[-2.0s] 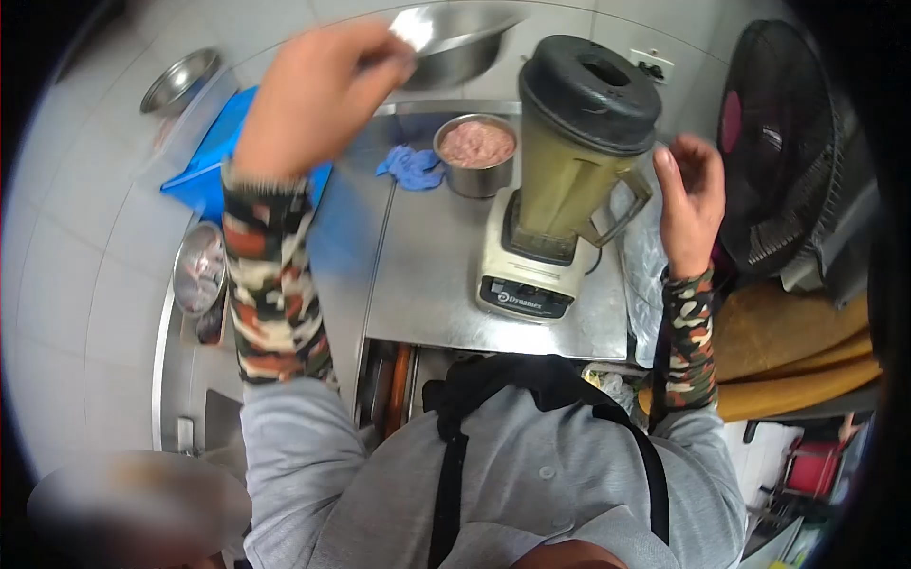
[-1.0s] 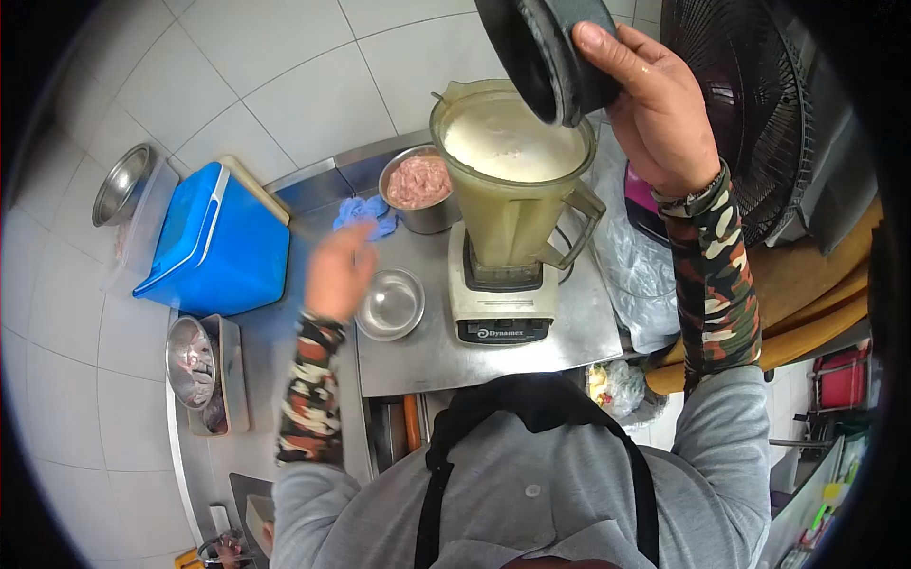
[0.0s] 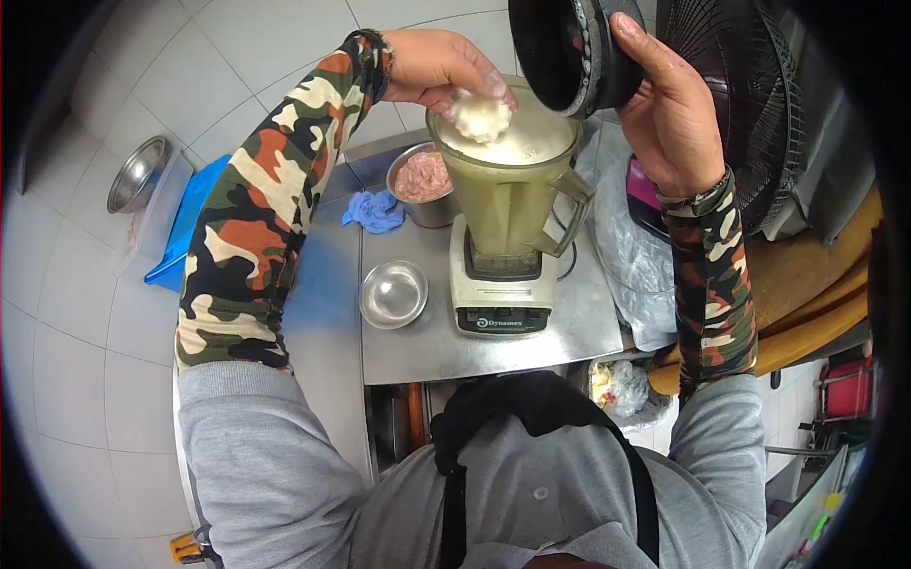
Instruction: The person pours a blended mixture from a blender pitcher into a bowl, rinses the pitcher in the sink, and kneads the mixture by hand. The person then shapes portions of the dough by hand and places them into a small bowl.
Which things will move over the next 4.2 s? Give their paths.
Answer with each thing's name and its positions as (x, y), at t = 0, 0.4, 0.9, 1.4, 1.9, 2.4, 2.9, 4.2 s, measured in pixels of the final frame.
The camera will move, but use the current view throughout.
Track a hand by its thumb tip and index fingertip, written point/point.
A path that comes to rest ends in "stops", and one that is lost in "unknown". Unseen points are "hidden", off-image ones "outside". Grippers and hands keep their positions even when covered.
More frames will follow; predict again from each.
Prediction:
black blender lid: (572, 51) (574, 50) (604, 63) (586, 52) (560, 51) (475, 108) (475, 121) (438, 153)
left hand: (504, 91)/(509, 106) (496, 106)/(507, 104) (516, 108)/(528, 98) (478, 119)/(520, 129) (478, 115)/(487, 102) (308, 170)/(306, 154) (277, 320)/(274, 310) (234, 447)/(232, 444)
right hand: (629, 18)/(591, 23) (636, 21)/(596, 22) (663, 41)/(625, 40) (651, 35)/(609, 24) (624, 24)/(583, 20) (489, 135)/(480, 81) (491, 142)/(478, 91) (446, 383)/(433, 369)

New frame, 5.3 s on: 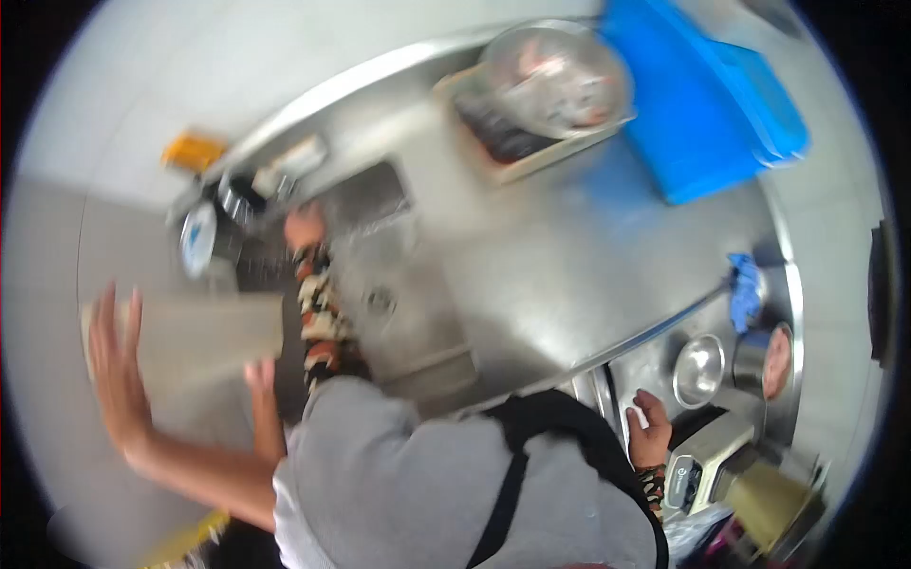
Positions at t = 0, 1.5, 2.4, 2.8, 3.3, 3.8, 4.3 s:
perforated steel colander: hidden (705, 93) (497, 258) (524, 285) stops
left hand: (304, 205)/(294, 209) (528, 122)/(590, 112) (428, 286)/(431, 273) (457, 281)/(455, 283) (506, 292)/(476, 239) (412, 271)/(399, 237) (469, 360)/(435, 322)
right hand: (632, 411)/(641, 393) (764, 206)/(767, 192) (741, 345)/(760, 312) (741, 479)/(747, 467) (627, 507)/(639, 477) (605, 484)/(615, 422) (617, 459)/(628, 419)

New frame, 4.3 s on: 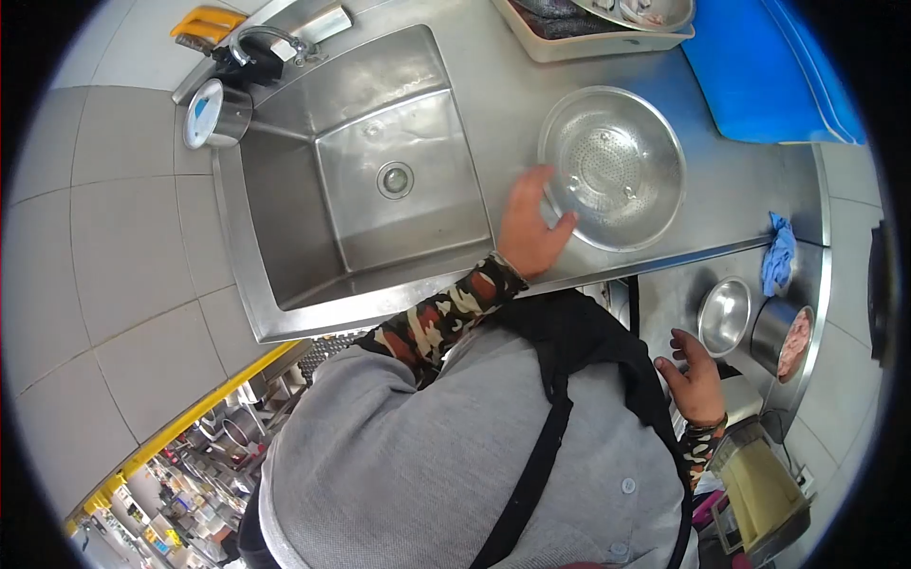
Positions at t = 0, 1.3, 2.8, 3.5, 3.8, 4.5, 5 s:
black blender lid: hidden (808, 494) (761, 326) stops
translucent blender pitcher: (759, 491) (759, 491) (767, 492) (776, 362) (570, 181) (390, 208) (331, 246)
perforated steel colander: (612, 168) (612, 168) (612, 168) (441, 184) (355, 186) (314, 242) (321, 262)
pale yellow ground mixture: hidden hidden hidden hidden hidden (322, 227) (323, 255)
left hand: (567, 213)/(548, 168) (767, 443)/(793, 436) (597, 262)/(580, 254) (416, 236)/(425, 223) (332, 235)/(337, 215) (330, 273)/(327, 253) (341, 286)/(337, 266)

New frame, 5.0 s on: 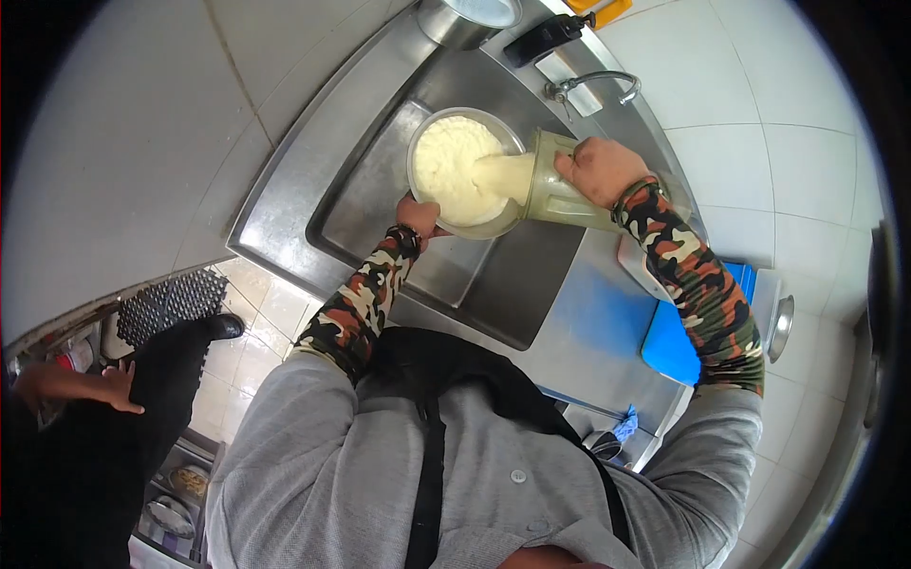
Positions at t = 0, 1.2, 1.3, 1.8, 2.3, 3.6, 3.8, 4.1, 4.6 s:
translucent blender pitcher: (576, 185) (594, 200) (643, 208) (583, 222) (585, 230) (570, 127) (591, 174) (565, 233) (518, 240)
perforated steel colander: (467, 172) (455, 189) (516, 186) (450, 181) (444, 189) stops
pale yellow ground mixture: (458, 171) (458, 192) (527, 189) (456, 176) stops
chrome faucet lever: (564, 104) (564, 104) (564, 104) (564, 104) (575, 120) (600, 105) stops
left hand: (443, 208)/(437, 191) (417, 228)/(412, 210) (459, 220)/(449, 207) (422, 210)/(417, 209) (595, 133)/(588, 123) (569, 180)/(541, 111) (570, 201)/(545, 152) (518, 282)/(488, 244) (475, 301)/(451, 269)
right hand: (565, 154)/(590, 173) (646, 211)/(642, 207) (671, 222)/(663, 219) (622, 253)/(606, 251) (612, 253)/(594, 258) (613, 145)/(607, 160) (638, 176)/(633, 196) (576, 198)/(580, 216) (508, 190)/(530, 209)

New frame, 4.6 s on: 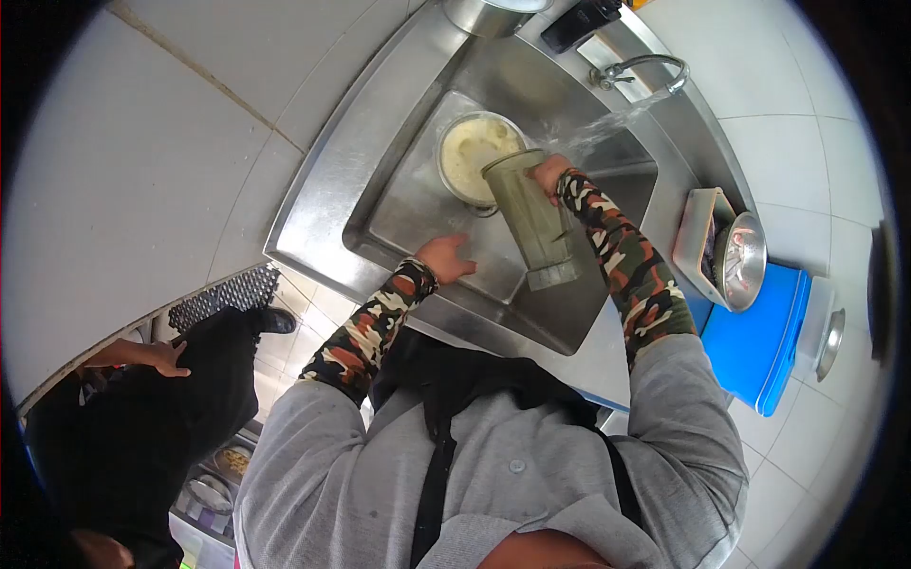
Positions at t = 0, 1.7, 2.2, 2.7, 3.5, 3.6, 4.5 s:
translucent blender pitcher: (530, 216) (615, 216) (691, 195) (718, 191) stops
perforated steel colander: (481, 159) (486, 158) (487, 161) (522, 164) (554, 195) stops
pale yellow ground mixture: (475, 156) (499, 151) (495, 151) (534, 153) (566, 195) stops
left hand: (474, 267)/(462, 236) (452, 150)/(450, 145) (463, 182)/(459, 181) (482, 177)/(480, 176) (515, 222)/(512, 211) stops
right hand: (525, 169)/(547, 189) (633, 209)/(642, 229) (754, 238)/(729, 239) (750, 240)/(732, 228) (539, 196)/(547, 192) (550, 197)/(553, 189) (559, 181)/(576, 179)

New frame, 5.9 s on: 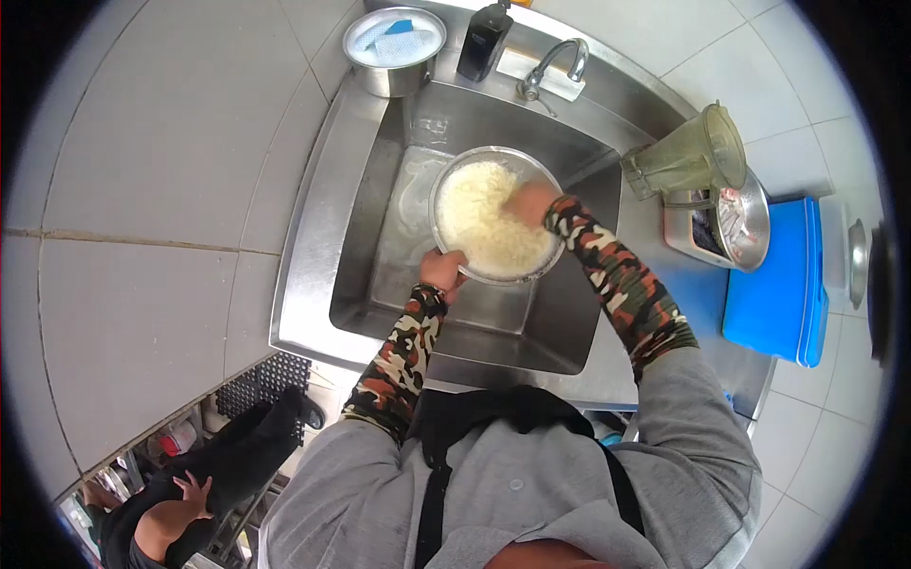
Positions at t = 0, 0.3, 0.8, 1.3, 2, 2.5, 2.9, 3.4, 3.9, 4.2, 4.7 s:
perforated steel colander: (497, 215) (517, 226) (516, 231) (511, 218) (499, 223) (515, 231) (498, 225) (500, 223) (489, 224) (505, 227) (505, 237)
pale yellow ground mixture: (491, 220) (507, 244) (512, 250) (502, 223) (491, 229) (502, 248) (494, 237) (488, 229) (484, 231) (494, 238) (504, 265)
right hand: (491, 203)/(515, 206) (473, 212)/(480, 207) (467, 215)/(473, 211) (499, 242)/(489, 230) (500, 193)/(508, 186) (476, 194)/(483, 196) (504, 214)/(519, 202) (488, 220)/(486, 191) (501, 212)/(502, 211) (479, 214)/(490, 214) (475, 223)/(482, 222)

